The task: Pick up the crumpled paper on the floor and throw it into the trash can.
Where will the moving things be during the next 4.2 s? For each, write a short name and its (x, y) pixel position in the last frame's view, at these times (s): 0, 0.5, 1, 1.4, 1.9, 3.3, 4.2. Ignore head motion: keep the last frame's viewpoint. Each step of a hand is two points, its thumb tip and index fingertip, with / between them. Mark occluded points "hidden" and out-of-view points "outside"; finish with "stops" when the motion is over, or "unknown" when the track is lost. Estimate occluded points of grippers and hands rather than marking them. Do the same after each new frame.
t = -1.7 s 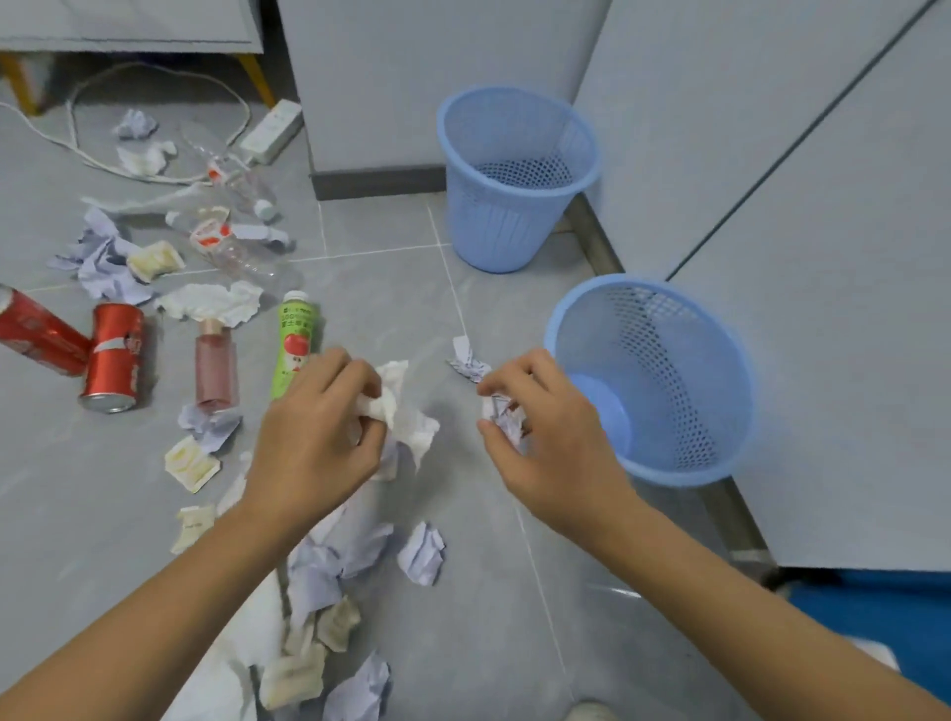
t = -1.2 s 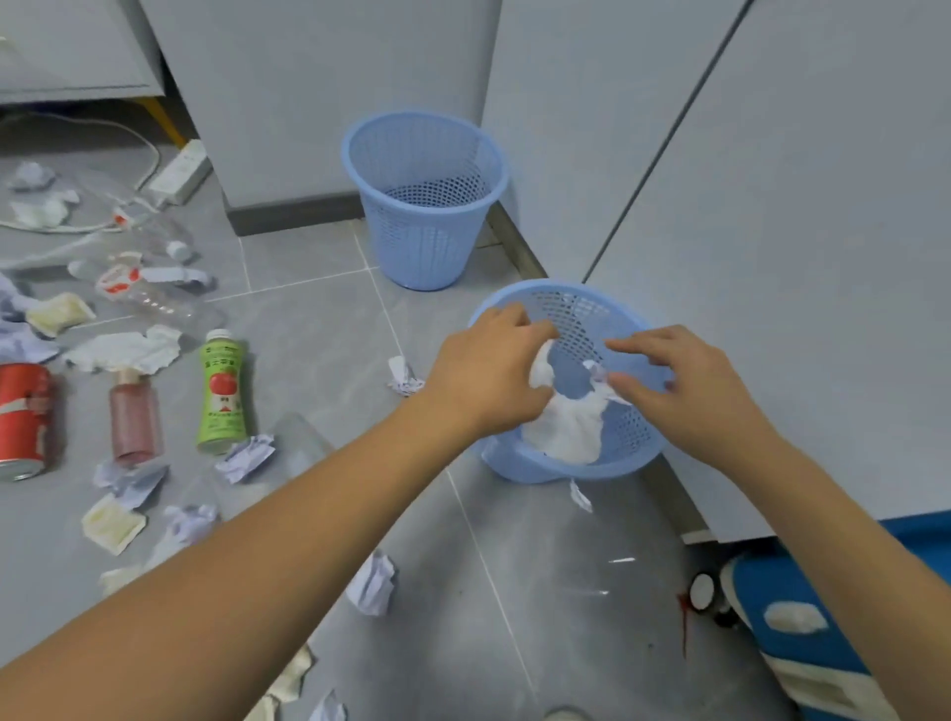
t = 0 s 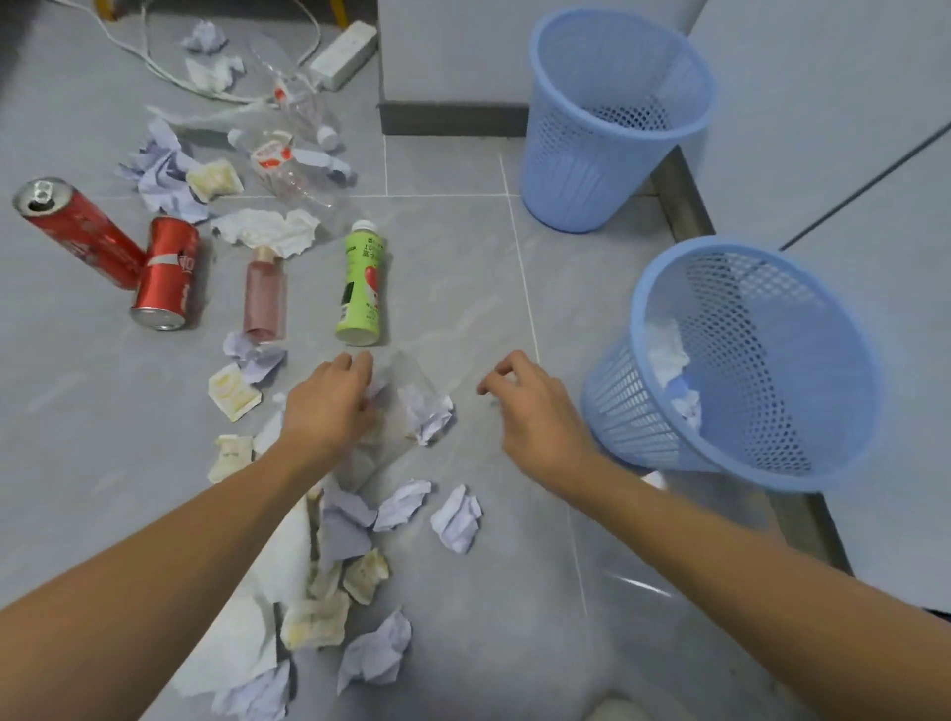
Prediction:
crumpled paper ball: (456, 519) (456, 519) (456, 519) (467, 560) (857, 336) hidden hidden
crumpled paper ball: (374, 653) (374, 653) (374, 653) (391, 649) (765, 355) hidden hidden
crumpled paper with tissue: (253, 691) (253, 691) (253, 691) (253, 691) hidden (247, 629) (788, 366)
left hand: (366, 402)/(356, 386) (768, 296)/(751, 261) (412, 556)/(387, 559) (394, 715)/(410, 660) (804, 377)/(790, 314) (260, 634)/(233, 651) (820, 400)/(827, 322)
right hand: (523, 420)/(487, 395) (843, 321)/(866, 263) (480, 557)/(452, 504) (494, 570)/(469, 558) (844, 362)/(865, 329) (386, 543)/(383, 550) (892, 361)/(874, 340)

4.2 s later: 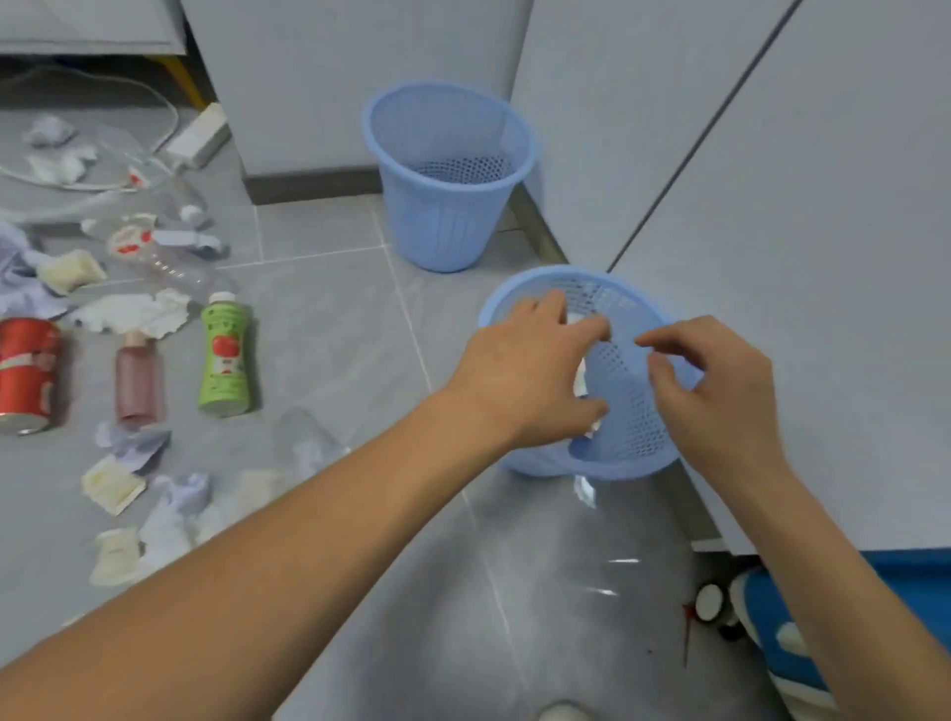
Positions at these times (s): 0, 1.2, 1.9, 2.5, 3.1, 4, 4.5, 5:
crumpled paper ball: hidden (265, 650) (619, 315) hidden hidden hidden hidden hidden
long white tissue with tea bags: hidden (202, 631) (491, 351) hidden hidden hidden hidden hidden
crumpled white tissue: (70, 667) (70, 667) (70, 667) (70, 667) (96, 677) (565, 348) hidden hidden
clear plastic bag: (297, 453) (297, 453) (297, 453) (296, 477) (295, 501) (627, 363) hidden hidden
stained tea bag: hidden hidden hidden hidden hidden (327, 481) (327, 481) (245, 522)
left hand: (608, 399)/(606, 333) outside/(223, 720) (512, 391)/(510, 379) (324, 494)/(316, 473) (149, 665)/(107, 624) (539, 355)/(538, 332) (285, 546)/(265, 501) (227, 563)/(159, 529)
right hand: (662, 356)/(646, 341) (297, 617)/(273, 608) (612, 329)/(622, 324) (439, 396)/(417, 393) (321, 513)/(293, 493) (658, 380)/(659, 351) (301, 471)/(293, 434) (245, 559)/(231, 506)

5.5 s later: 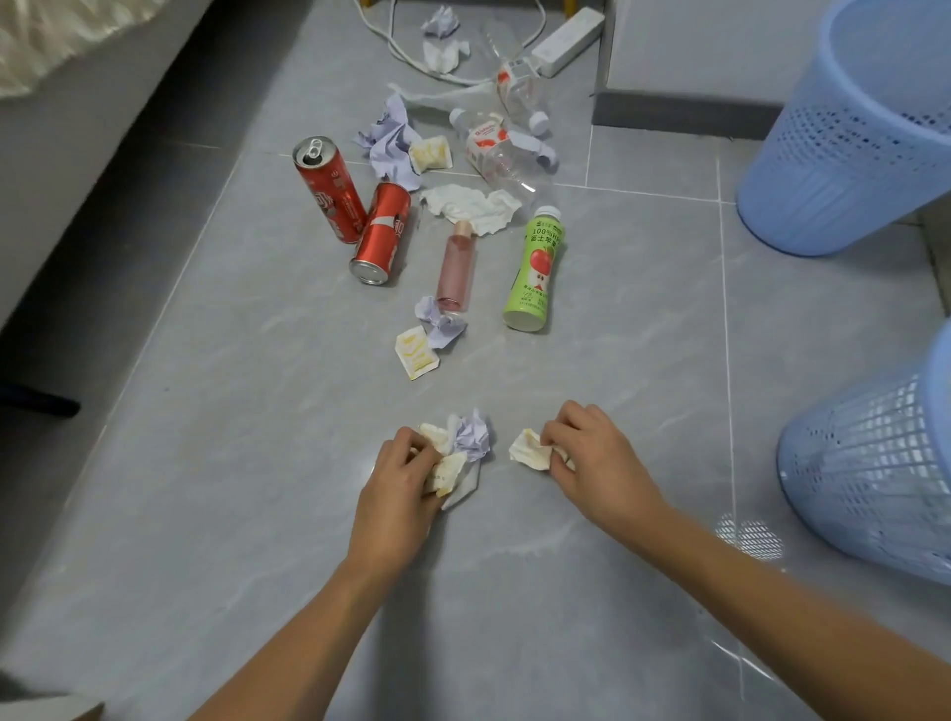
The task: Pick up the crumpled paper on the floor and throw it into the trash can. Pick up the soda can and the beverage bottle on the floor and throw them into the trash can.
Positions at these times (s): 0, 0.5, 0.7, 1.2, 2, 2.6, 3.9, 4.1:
red soda can: (330, 189) (330, 189) (330, 189) (330, 189) (330, 189) (330, 189) (329, 146) (330, 38)
red soda can: (380, 233) (380, 233) (380, 233) (380, 233) (380, 233) (380, 233) (383, 227) (395, 179)
bunch of paper and tea bags: (455, 452) (534, 360) (813, 317) outside hidden hidden hidden hidden
stained tea bag: (530, 449) (661, 387) outside outside hidden hidden hidden hidden
left hand: (442, 489)/(440, 471) (506, 396)/(509, 374) (788, 352)/(788, 327) outside unknown
right hand: (559, 453)/(551, 449) (677, 394)/(685, 384) outside outside unknown

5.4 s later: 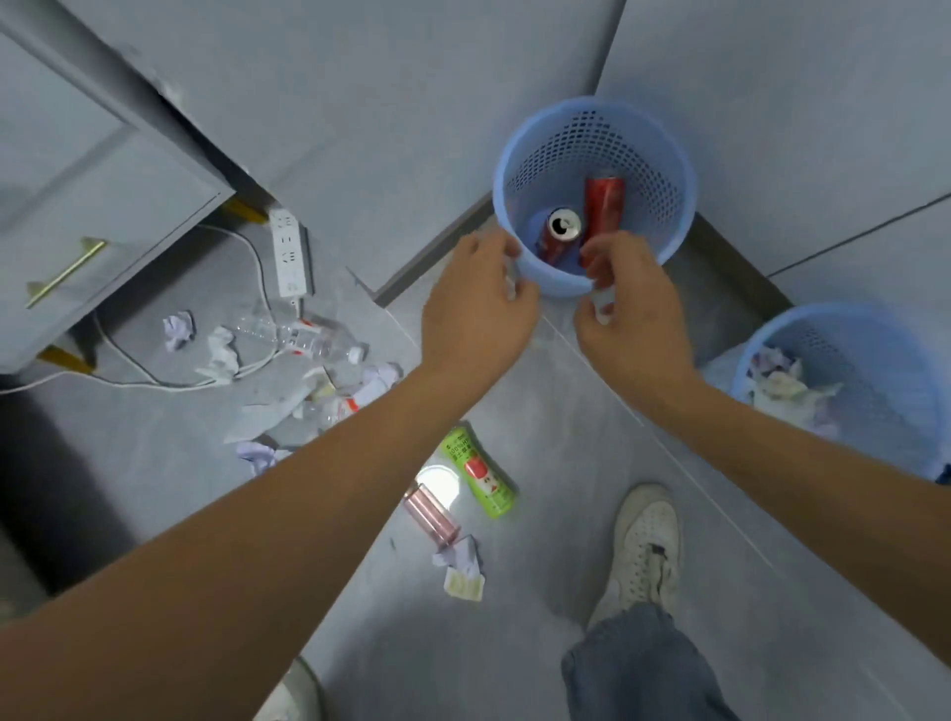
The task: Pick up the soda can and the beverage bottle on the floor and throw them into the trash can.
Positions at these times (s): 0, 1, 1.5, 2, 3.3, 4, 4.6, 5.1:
green drink bottle: (478, 470) (527, 467) (646, 174) (578, 229) stops
small pink bottle: (431, 513) (433, 492) (576, 188) hidden hidden (545, 245) stops
crumpled paper ball: (459, 557) (459, 557) (459, 557) (459, 557) (545, 548) (920, 428) hidden hidden
stained tea bag: (464, 584) (464, 584) (464, 584) (464, 584) (469, 621) (820, 403) hidden hidden
large crumpled lavender paper: (262, 456) (262, 456) (262, 456) (262, 456) (262, 456) (262, 456) (262, 456) (279, 465)
wrinkled white tissue: (381, 464) (381, 464) (381, 464) (381, 464) (381, 464) (381, 464) (381, 464) (370, 489)
left hand: (525, 277)/(521, 253) (437, 480)/(429, 501) (609, 179)/(590, 174) (455, 585)/(447, 561) (449, 663)/(466, 616) (826, 428)/(788, 397) (309, 510)/(271, 481) (305, 490)/(293, 464)
right hand: (592, 307)/(590, 266) (511, 507)/(526, 485) (634, 176)/(671, 144) (507, 576)/(509, 536) (542, 561)/(542, 551) (942, 451)/outside (356, 509)/(339, 465) (369, 498)/(361, 486)

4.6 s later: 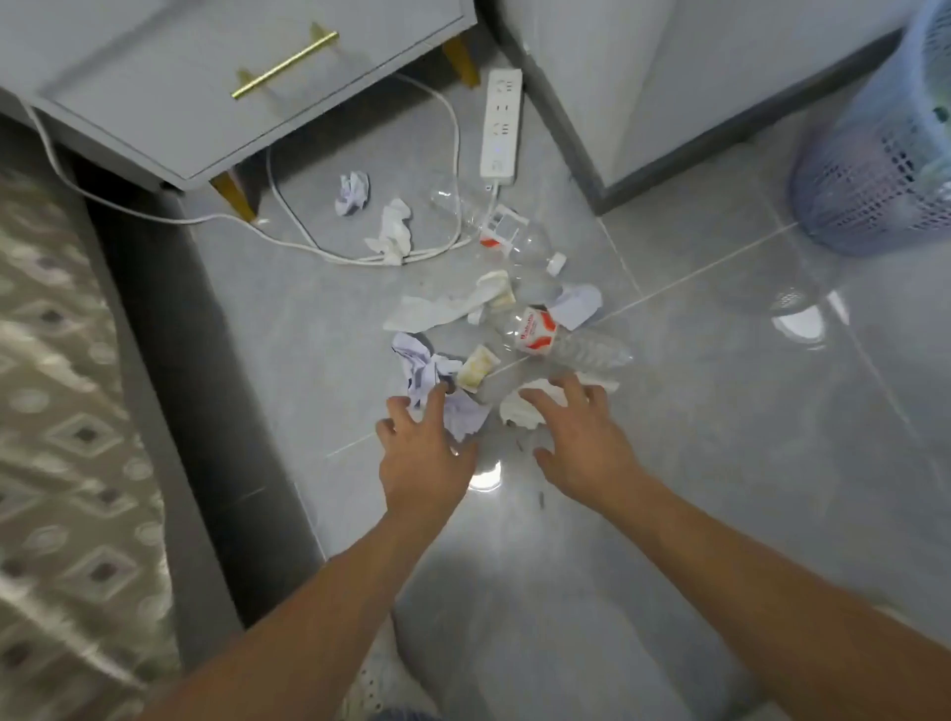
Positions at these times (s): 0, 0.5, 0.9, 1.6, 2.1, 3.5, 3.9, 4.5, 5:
large crumpled lavender paper: (434, 384) (434, 374) (448, 450) outside hidden outside hidden hidden hidden
wrinkled white tissue: (547, 400) (528, 428) (634, 506) outside hidden hidden hidden hidden hidden
white tissue strip: (443, 306) (443, 306) (443, 306) (443, 306) (443, 306) (597, 393) outside hidden hidden
stained tea bag: (475, 367) (475, 367) (475, 367) (475, 367) (475, 367) (631, 440) outside hidden hidden
printed paper scrap: (575, 305) (575, 305) (575, 305) (575, 305) (575, 305) (926, 436) outside hidden hidden
left hand: (481, 429)/(442, 384) (456, 409)/(450, 376) (480, 475)/(470, 435) outside (646, 504)/(636, 475) (610, 439)/(605, 450) outside outside (507, 343)/(487, 367)
right hand: (536, 443)/(525, 386) (528, 437)/(520, 422) (640, 511)/(638, 510) outside (745, 491)/(739, 452) (877, 466)/(915, 483) outside outside (510, 211)/(512, 191)

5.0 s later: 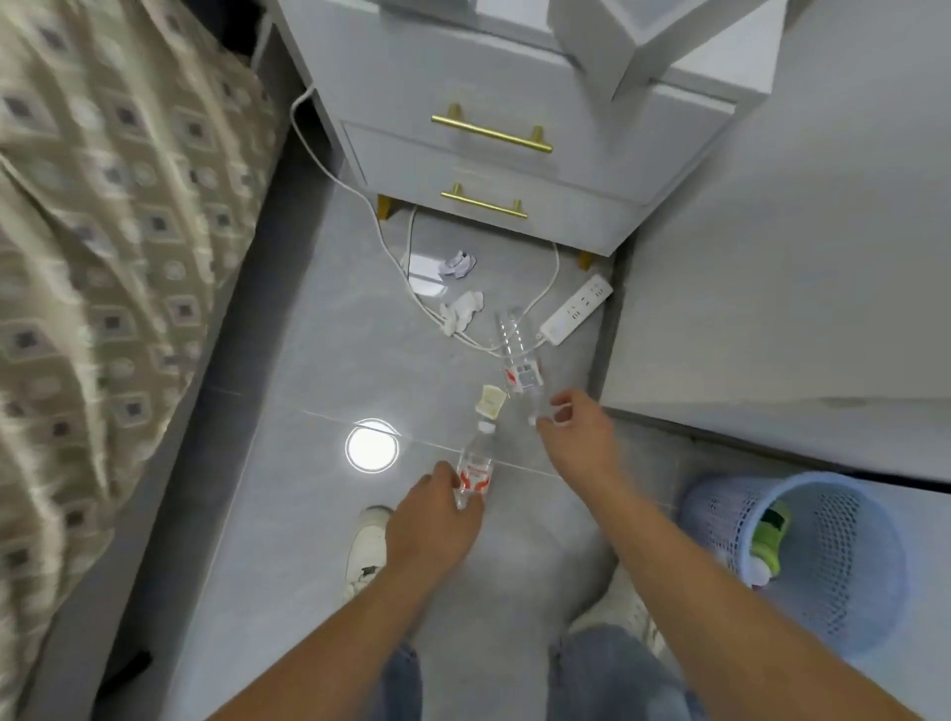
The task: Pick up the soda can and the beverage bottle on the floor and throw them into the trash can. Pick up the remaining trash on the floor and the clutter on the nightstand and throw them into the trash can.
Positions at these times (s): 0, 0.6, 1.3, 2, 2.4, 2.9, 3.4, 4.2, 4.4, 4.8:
clear water bottle with red label: (475, 465) (486, 453) (821, 554) hidden hidden hidden hidden (823, 624) stops
clear water bottle with red label: (520, 360) (527, 365) (867, 620) (788, 566) stops
stained tea bag: (490, 400) (490, 400) (490, 400) (490, 400) (490, 400) (497, 450) (505, 511) outside hidden hidden
crumpled white tissue: (461, 311) (461, 311) (461, 311) (461, 311) (461, 311) (466, 308) (461, 361) outside outside hidden
crumpled paper ball: (456, 265) (456, 265) (456, 265) (456, 265) (456, 265) (456, 265) (553, 414) outside hidden hidden
left hand: (481, 488)/(460, 488) (506, 459)/(473, 447) (894, 608)/(866, 519) (653, 572)/(654, 545) (422, 360)/(422, 346) (478, 321)/(482, 278) (447, 334)/(469, 330) outside outside outside
right hand: (540, 420)/(550, 407) (512, 381)/(542, 364) (869, 657)/(899, 663) (739, 623)/(741, 602) (462, 417)/(478, 395) (488, 410)/(481, 397) (505, 513)/(497, 503) outside outside outside

